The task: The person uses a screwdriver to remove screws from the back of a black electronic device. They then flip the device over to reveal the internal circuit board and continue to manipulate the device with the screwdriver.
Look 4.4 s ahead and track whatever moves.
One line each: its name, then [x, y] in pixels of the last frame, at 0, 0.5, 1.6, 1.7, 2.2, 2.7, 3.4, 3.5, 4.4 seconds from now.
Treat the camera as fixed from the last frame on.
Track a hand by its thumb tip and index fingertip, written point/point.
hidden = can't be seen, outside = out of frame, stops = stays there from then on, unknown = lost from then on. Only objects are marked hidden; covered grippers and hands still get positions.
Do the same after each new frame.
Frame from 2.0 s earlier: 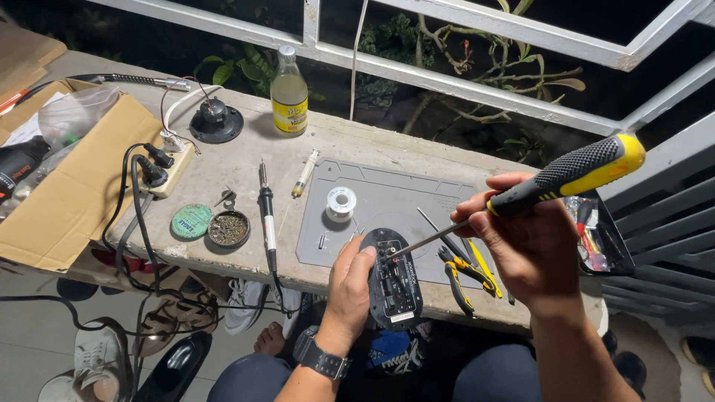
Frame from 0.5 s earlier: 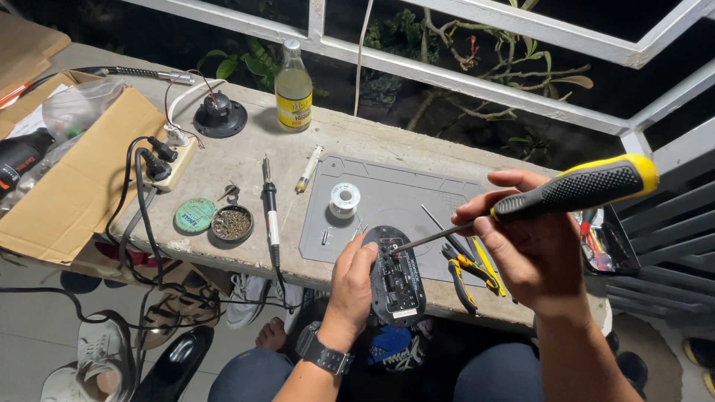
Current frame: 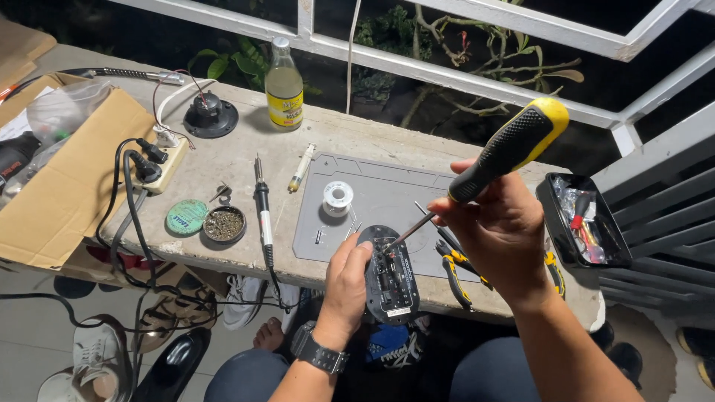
black oval amplifier module with circuit board: [389, 275] [390, 275] [389, 282] [388, 283] [392, 285] [387, 284] [384, 284] [384, 284] [369, 264]
large yellow and black screwdriver: [474, 182] [482, 181] [503, 212] [502, 210] [513, 214] [507, 214] [496, 212] [494, 211] [433, 112]
left hand: [367, 244]/[376, 258] [367, 244]/[377, 257] [378, 256]/[382, 249] [376, 257]/[382, 250] [383, 260]/[389, 256] [371, 256]/[383, 253] [367, 251]/[380, 251] [368, 253]/[379, 255] [341, 236]/[353, 233]
right hand: [434, 210]/[457, 172] [445, 197]/[475, 152] [479, 226]/[565, 162] [474, 230]/[561, 162] [476, 242]/[570, 169] [500, 228]/[571, 168] [479, 231]/[569, 172] [482, 232]/[564, 168] [394, 132]/[393, 131]

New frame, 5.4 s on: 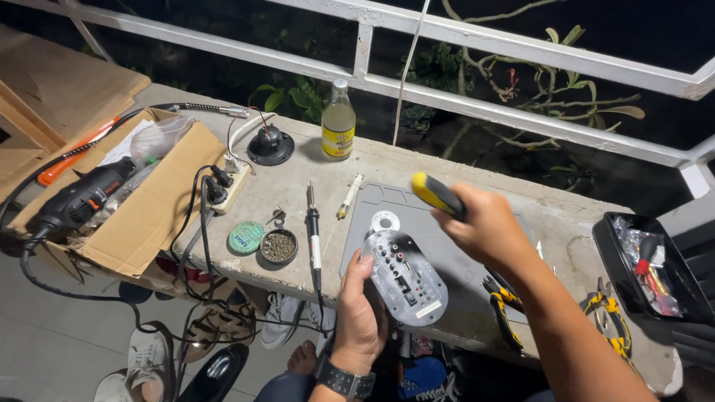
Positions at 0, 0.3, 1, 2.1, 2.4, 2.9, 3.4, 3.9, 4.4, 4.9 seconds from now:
black oval amplifier module with circuit board: [404, 277] [410, 262] [404, 272] [406, 284] [403, 276] [403, 267] stops
large yellow and black screwdriver: [452, 207] [497, 263] [483, 296] [487, 296] [475, 311] [452, 301] [450, 298] [447, 306] stops
left hand: [370, 258]/[383, 247] [382, 256]/[385, 234] [378, 264]/[375, 231] [376, 272]/[386, 237] [378, 261]/[386, 233] [379, 257]/[375, 234] [383, 259]/[379, 236] stops
right hand: [438, 216]/[444, 214] [472, 263]/[467, 265] [455, 296]/[458, 294] [461, 303]/[466, 298] [454, 310]/[450, 313] [432, 302]/[428, 299] [426, 305]/[427, 302] [437, 309]/[431, 303] [437, 309]/[435, 305] [435, 309]/[428, 302]

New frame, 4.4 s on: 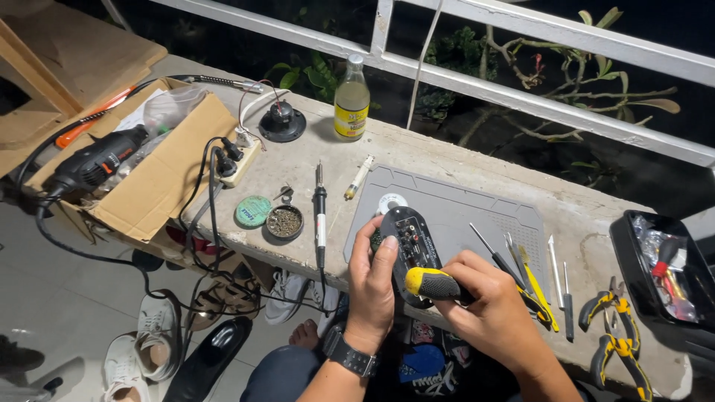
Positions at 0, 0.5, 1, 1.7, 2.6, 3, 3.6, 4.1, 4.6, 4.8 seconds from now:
black oval amplifier module with circuit board: [410, 252] [409, 253] [410, 252] [407, 254] [413, 263] [416, 268] [403, 261] stops
large yellow and black screwdriver: [451, 289] [451, 292] [450, 293] [480, 283] [566, 280] [557, 294] [550, 296] [548, 294] [538, 293] [535, 290]
left hand: [390, 241]/[390, 220] [388, 240]/[389, 220] [387, 238]/[388, 219] [382, 234]/[387, 217] [385, 236]/[400, 227] [395, 241]/[401, 229] [378, 236]/[382, 223] stops
right hand: [440, 294]/[439, 290] [438, 294]/[431, 286] [448, 298]/[430, 282] [460, 297]/[452, 255] [545, 278]/outside outside/[617, 311] [538, 315]/[700, 271] [558, 318]/[666, 277] [540, 311]/[655, 282] [528, 307]/[657, 281]

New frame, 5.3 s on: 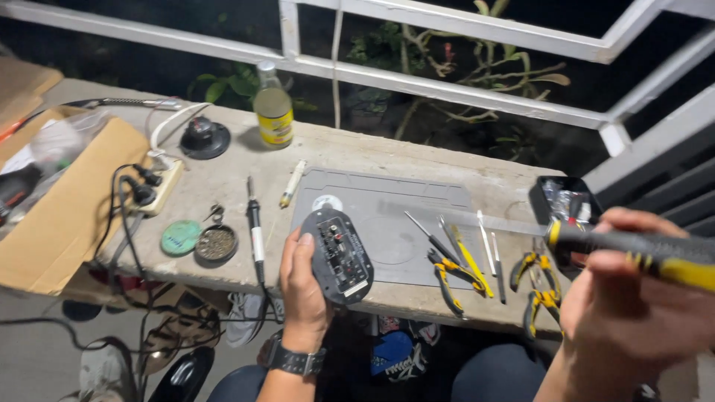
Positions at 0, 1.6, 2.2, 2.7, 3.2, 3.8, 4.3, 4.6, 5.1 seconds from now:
black oval amplifier module with circuit board: [337, 256] [345, 268] [345, 266] [345, 268] [349, 275] [350, 281] [327, 291] [340, 286] [375, 289]
large yellow and black screwdriver: [575, 239] [500, 222] stops
left hand: [307, 238]/[320, 223] [306, 239]/[329, 223] [304, 240]/[327, 224] [304, 244]/[326, 223] [303, 252]/[329, 230] [303, 249]/[341, 221] [283, 243]/[331, 238] [296, 241]/[347, 240] [336, 240]/[387, 248]
right hand: [612, 242]/[598, 266] outside unknown

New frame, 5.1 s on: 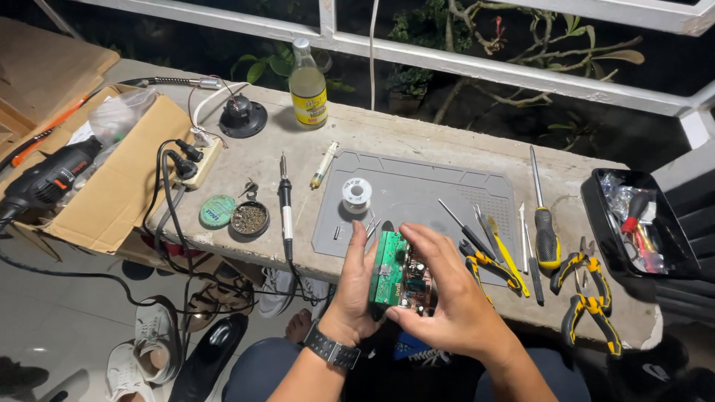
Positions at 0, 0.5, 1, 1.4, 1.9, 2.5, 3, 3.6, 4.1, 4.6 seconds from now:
black oval amplifier module with circuit board: [400, 274] [399, 271] [405, 268] [416, 258] [449, 252] [461, 265] [469, 280] [468, 281] [458, 272] [451, 268]
left hand: [364, 221]/[416, 233] [381, 230]/[411, 236] [380, 227]/[412, 230] [395, 244]/[410, 228] [447, 286]/[414, 222] [460, 308]/[420, 232] [461, 321]/[425, 249] [458, 319]/[425, 250] [453, 308]/[417, 237] [448, 300]/[414, 234]
right hand: [390, 310]/[399, 229] [382, 311]/[404, 228] [386, 304]/[404, 228] [435, 288]/[416, 222] [512, 270]/[463, 220] [521, 273]/[447, 224] [536, 288]/[437, 238] [540, 292]/[459, 241] [525, 280]/[450, 234] [510, 277]/[447, 233]

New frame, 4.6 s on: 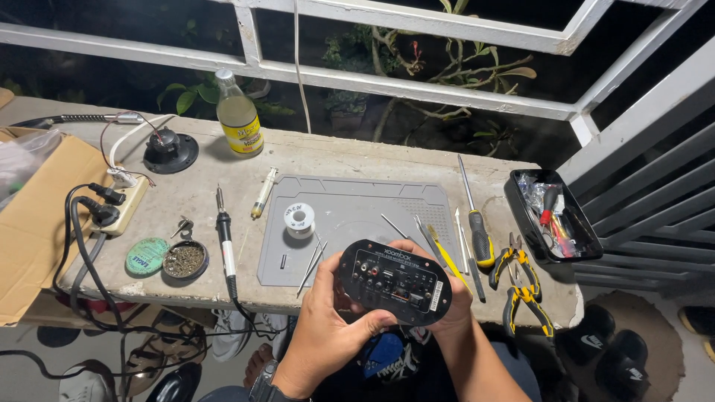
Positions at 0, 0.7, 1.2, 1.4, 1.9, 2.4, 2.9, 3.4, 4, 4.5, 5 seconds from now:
black oval amplifier module with circuit board: [394, 283] [393, 285] [390, 289] [390, 289] [389, 288] [368, 287] [351, 286] [343, 290] [327, 306] [352, 297] [412, 329]
large yellow and black screwdriver: [475, 218] [475, 218] [475, 218] [475, 218] [475, 218] [475, 218] [475, 218] [474, 219] [501, 216] [565, 225] [568, 292]
left hand: [395, 315]/[357, 254] [390, 314]/[358, 247] [387, 314]/[350, 242] [387, 314]/[349, 241] [386, 314]/[348, 240] [390, 334]/[345, 234] [367, 307]/[338, 241] [340, 301]/[340, 238] [286, 271]/[347, 242] [370, 308]/[359, 249] [410, 352]/[403, 287]
right hand: [447, 284]/[389, 249] [437, 298]/[385, 251] [433, 303]/[391, 250] [432, 304]/[389, 250] [431, 303]/[389, 250] [391, 306]/[374, 254] [393, 277]/[359, 259] [481, 229]/[480, 224] [515, 237]/[516, 211] [626, 228]/[616, 206] [641, 298]/[578, 259]

